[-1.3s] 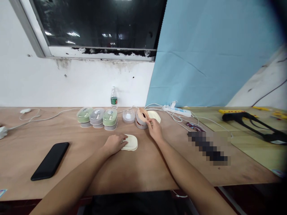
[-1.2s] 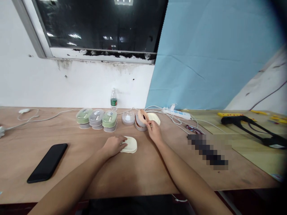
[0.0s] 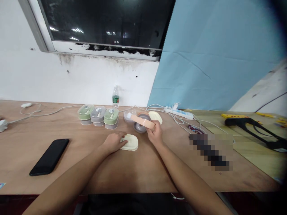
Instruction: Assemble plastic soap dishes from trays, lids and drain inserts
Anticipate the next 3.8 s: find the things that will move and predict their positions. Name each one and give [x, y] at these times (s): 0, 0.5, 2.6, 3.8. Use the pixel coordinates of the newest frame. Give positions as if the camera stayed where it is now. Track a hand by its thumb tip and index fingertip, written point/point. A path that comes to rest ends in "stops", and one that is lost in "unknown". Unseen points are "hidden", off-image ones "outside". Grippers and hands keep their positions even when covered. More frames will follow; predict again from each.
peach soap dish insert: [143, 122] [135, 134] [133, 137] [130, 140]
cream soap dish tray: [130, 142] [130, 142] [135, 146] [130, 148]
left hand: [126, 141]/[126, 135] [125, 139]/[126, 130] [129, 146]/[127, 130] [129, 121]/[130, 115]
right hand: [147, 126]/[150, 124] [143, 129]/[141, 127] unknown

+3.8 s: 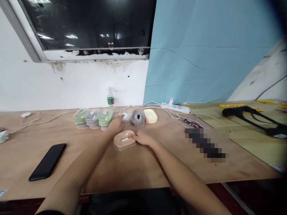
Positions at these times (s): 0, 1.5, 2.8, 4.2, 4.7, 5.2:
peach soap dish insert: [125, 140] [126, 141] [126, 139] [79, 113] stops
clear soap dish lid: [125, 115] [126, 137] [126, 136] [78, 109] stops
cream soap dish tray: [150, 115] [150, 115] [150, 115] [150, 115] [150, 114] [148, 108]
left hand: [124, 121]/[124, 115] [120, 136]/[120, 134] [121, 148]/[122, 130] [79, 111]/[62, 107] [126, 148]/[128, 139] [121, 140]/[122, 133]
right hand: [129, 134]/[136, 142] [134, 126]/[136, 135] [132, 129]/[138, 136] [146, 118]/[148, 125] [150, 122]/[150, 119] [148, 119]/[149, 117]

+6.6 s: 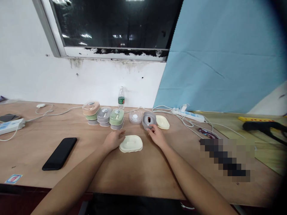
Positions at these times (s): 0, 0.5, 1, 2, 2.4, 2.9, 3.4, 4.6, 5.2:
gray soap dish insert: [149, 120] [133, 129] [130, 142] [131, 140] [131, 140] [131, 140] [131, 141] [106, 113] [104, 112]
clear soap dish lid: [135, 117] [135, 117] [135, 117] [135, 118] [138, 115] [132, 133] [131, 137] [106, 109] [104, 109]
left hand: [124, 137]/[125, 132] [127, 135]/[122, 121] [124, 139]/[125, 136] [124, 138]/[124, 135] [125, 135]/[122, 128] [123, 131]/[123, 127] [123, 134]/[123, 133] [109, 117]/[99, 107] [108, 116]/[100, 109]
right hand: [147, 129]/[148, 126] [141, 138]/[142, 133] [137, 136]/[146, 143] [136, 124]/[134, 121] [138, 119]/[140, 116] [140, 129]/[140, 125] [139, 133]/[137, 132] [140, 132]/[140, 135] [147, 128]/[147, 126]

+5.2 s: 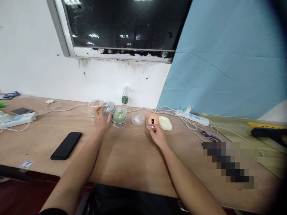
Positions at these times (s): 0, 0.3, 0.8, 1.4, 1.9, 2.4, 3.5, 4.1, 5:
cream soap dish tray: [165, 123] [165, 122] [162, 114] [132, 140] [131, 139] [133, 143] stops
peach soap dish insert: [152, 121] [152, 121] [152, 121] [152, 120] [154, 120] [136, 127] [132, 139] [138, 139] [142, 138]
clear soap dish lid: [137, 119] [137, 119] [137, 119] [137, 119] [137, 119] [137, 119] [137, 119] [136, 117] [143, 130]
left hand: [111, 113]/[104, 106] [132, 137]/[132, 136] [129, 132]/[130, 128] [133, 142]/[133, 135] [132, 138]/[132, 130] [124, 125]/[124, 118] [126, 131]/[123, 136] [131, 132]/[129, 126] [132, 132]/[133, 127]
right hand: [149, 127]/[149, 125] [166, 127]/[167, 123] [161, 125]/[163, 123] [147, 128]/[146, 124] [152, 127]/[156, 125] [140, 136]/[145, 128] [138, 134]/[145, 140] [135, 122]/[137, 115] [155, 127]/[151, 128]

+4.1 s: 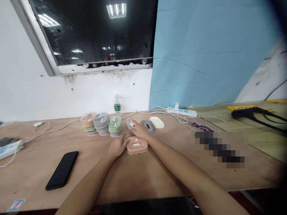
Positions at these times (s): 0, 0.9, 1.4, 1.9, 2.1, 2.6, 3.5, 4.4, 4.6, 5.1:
peach soap dish insert: [137, 145] [140, 145] [139, 146] [138, 146] [139, 145] [121, 123] [115, 122] stops
clear soap dish lid: [131, 124] [139, 136] [139, 141] [138, 141] [139, 141] [120, 119] [114, 118] stops
cream soap dish tray: [157, 122] [157, 122] [157, 122] [157, 122] [157, 122] [157, 122] [157, 123] [142, 144] [142, 147] [143, 147]
left hand: [129, 140]/[126, 134] [129, 140]/[129, 134] [132, 145]/[131, 136] [132, 149]/[130, 137] [136, 155]/[133, 137] [123, 131]/[113, 120] [124, 126]/[113, 116] [140, 144]/[131, 128] [146, 152]/[142, 138] [144, 149]/[142, 139]
right hand: [131, 129]/[131, 121] [150, 130]/[147, 131] [147, 133]/[145, 136] [144, 135]/[144, 138] [145, 134]/[144, 136] [148, 131]/[146, 134] [161, 126]/[160, 122] [146, 143]/[151, 143] [144, 143]/[145, 144] [150, 135]/[149, 130]

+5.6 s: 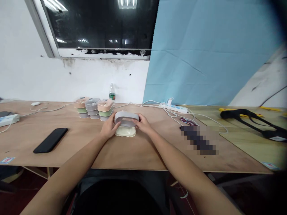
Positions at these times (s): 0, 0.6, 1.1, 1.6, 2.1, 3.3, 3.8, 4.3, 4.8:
gray soap dish insert: [126, 118] [126, 126] [126, 129] [126, 130] [126, 129] [126, 130] [125, 129] [127, 122] [121, 122]
clear soap dish lid: [124, 114] [124, 114] [124, 114] [123, 114] [137, 114] [126, 125] [125, 125] [127, 118] [121, 118]
left hand: [120, 122]/[117, 112] [119, 121]/[117, 121] [118, 125]/[116, 129] [118, 125]/[118, 125] [118, 122]/[117, 118] [119, 122]/[119, 124] [118, 119]/[117, 126] [120, 125]/[119, 122] [121, 126]/[118, 116]
right hand: [132, 119]/[132, 117] [131, 120]/[131, 122] [130, 124]/[131, 123] [124, 117]/[123, 114] [140, 118]/[144, 120] [132, 123]/[134, 127] [130, 129]/[130, 120] [129, 126]/[134, 119] [127, 130]/[127, 124]

